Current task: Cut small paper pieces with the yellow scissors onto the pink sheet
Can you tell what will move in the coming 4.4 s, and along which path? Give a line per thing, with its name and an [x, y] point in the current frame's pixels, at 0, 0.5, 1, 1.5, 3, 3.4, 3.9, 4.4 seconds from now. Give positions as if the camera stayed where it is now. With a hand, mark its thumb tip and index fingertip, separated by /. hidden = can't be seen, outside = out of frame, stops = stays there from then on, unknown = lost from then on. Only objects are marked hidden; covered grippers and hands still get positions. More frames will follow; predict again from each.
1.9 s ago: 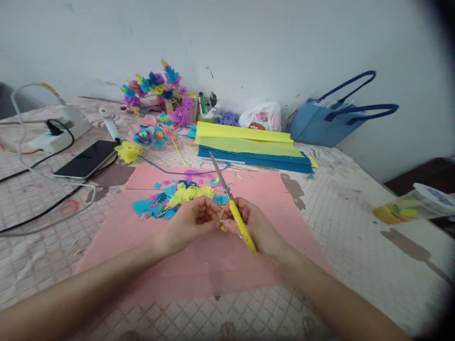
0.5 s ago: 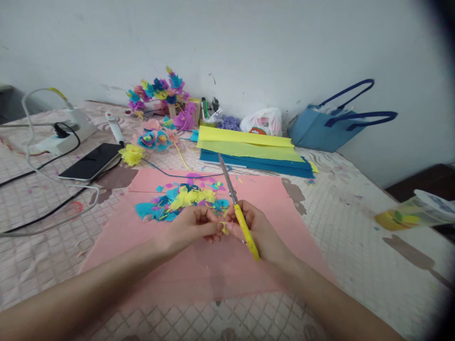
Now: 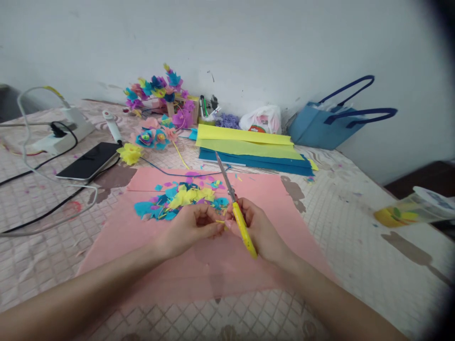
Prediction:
small yellow paper piece: [222, 223] [224, 226] [223, 228] [222, 227] [222, 230] stops
left hand: [228, 226]/[220, 229] [226, 224]/[220, 228] [226, 227]/[219, 231] [227, 232]/[223, 237] [225, 227]/[218, 233] [224, 228]/[218, 235] [222, 231]/[220, 236] [226, 241]/[224, 244]

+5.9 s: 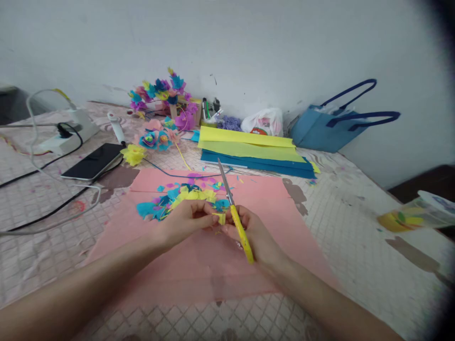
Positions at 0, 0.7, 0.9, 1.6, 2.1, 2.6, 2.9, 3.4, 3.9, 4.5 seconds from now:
yellow-handled scissors: [233, 207] [226, 222] [225, 222] [225, 222] [224, 222] [225, 222] [244, 202] [242, 202] stops
small yellow paper piece: [221, 218] [199, 178] [199, 179] [199, 179] [199, 179] [198, 179] [219, 218] [221, 228] stops
left hand: [223, 219]/[217, 222] [198, 176]/[194, 184] [198, 179]/[195, 187] [198, 181]/[197, 187] [198, 181]/[197, 187] [199, 180]/[195, 187] [222, 215]/[214, 220] [225, 228]/[219, 233] stops
right hand: [216, 229]/[228, 218] [214, 234]/[226, 237] [214, 234]/[223, 237] [211, 235]/[224, 238] [211, 235]/[225, 239] [215, 234]/[223, 240] [227, 215]/[233, 219] [225, 226]/[231, 220] stops

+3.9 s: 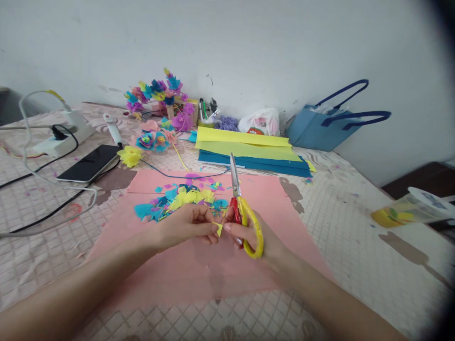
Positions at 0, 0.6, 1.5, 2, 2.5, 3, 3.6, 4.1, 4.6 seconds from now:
left hand: [223, 229]/[217, 232] [222, 230]/[216, 233] [226, 224]/[217, 223] [220, 226]/[216, 224] [216, 229]/[220, 227] [226, 227]/[218, 227] [223, 221]/[216, 220] stops

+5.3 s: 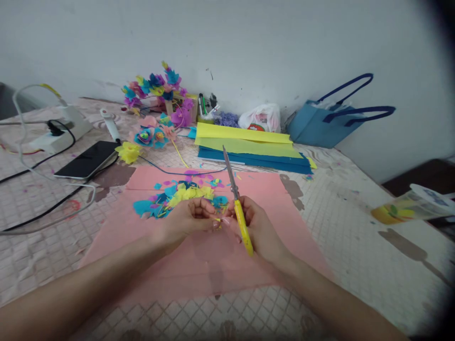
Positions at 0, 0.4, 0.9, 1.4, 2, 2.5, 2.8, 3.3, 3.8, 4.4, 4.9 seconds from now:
yellow-handled scissors: [237, 201] [230, 209] [236, 199] [237, 198] [236, 200] stops
left hand: [221, 225]/[213, 215] [220, 227]/[213, 217] [224, 230]/[221, 217] [227, 223]/[220, 229] [228, 229]/[223, 234] [227, 230]/[221, 237] [228, 234]/[222, 240] [226, 226]/[217, 230] stops

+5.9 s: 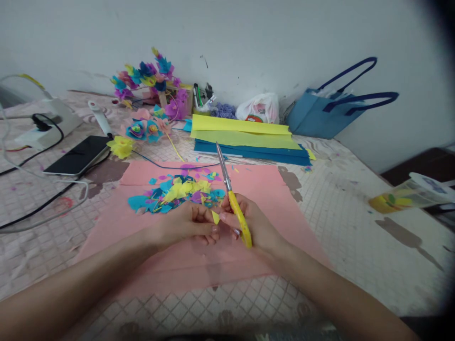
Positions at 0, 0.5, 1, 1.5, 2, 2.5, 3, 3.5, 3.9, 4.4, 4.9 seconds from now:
yellow-handled scissors: [232, 193] [231, 194] [232, 193] [235, 191] [234, 192] [235, 191] [232, 192] [236, 191] [234, 192] [232, 198] [226, 211]
small yellow paper piece: [215, 218] [216, 219] [216, 218] [218, 212] [218, 211] [216, 212] [216, 215] [214, 206] [217, 212] [201, 187] [193, 176]
left hand: [224, 231]/[216, 232] [221, 212]/[213, 217] [219, 212]/[212, 217] [216, 205]/[210, 207] [219, 216]/[217, 211] [214, 206]/[214, 204] [218, 208]/[216, 206] [217, 205]/[210, 211] [221, 213]/[213, 218] [205, 188]/[198, 193] [193, 175]/[189, 181]
right hand: [216, 218]/[225, 208] [216, 216]/[226, 209] [219, 214]/[225, 208] [221, 212]/[228, 206] [219, 215]/[228, 206] [221, 212]/[228, 206] [218, 212]/[225, 207] [220, 207]/[228, 205] [218, 214]/[226, 206] [221, 210]/[226, 214] [220, 226]/[227, 226]

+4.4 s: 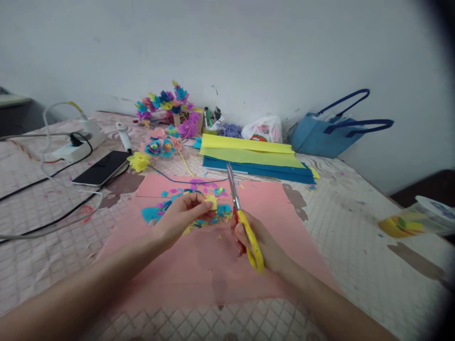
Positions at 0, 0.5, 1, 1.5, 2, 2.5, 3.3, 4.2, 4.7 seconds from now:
yellow-handled scissors: [240, 213] [233, 226] stops
small yellow paper piece: [211, 202] [204, 192] [204, 192] [204, 192] [204, 191] [202, 190] [199, 190] [200, 193] [202, 194]
left hand: [214, 203]/[208, 207] [205, 191]/[201, 196] [206, 191]/[201, 195] [205, 191]/[202, 195] [205, 190]/[201, 194] [205, 189]/[199, 192] [204, 187]/[197, 190] [202, 189]/[195, 193] [203, 190]/[196, 194]
right hand: [229, 225]/[233, 229] [227, 240]/[234, 241] [227, 241]/[234, 241] [230, 243]/[234, 240] [230, 243]/[233, 239] [230, 241]/[234, 240] [230, 239]/[234, 240] [232, 245]/[239, 245] [229, 237]/[236, 241]

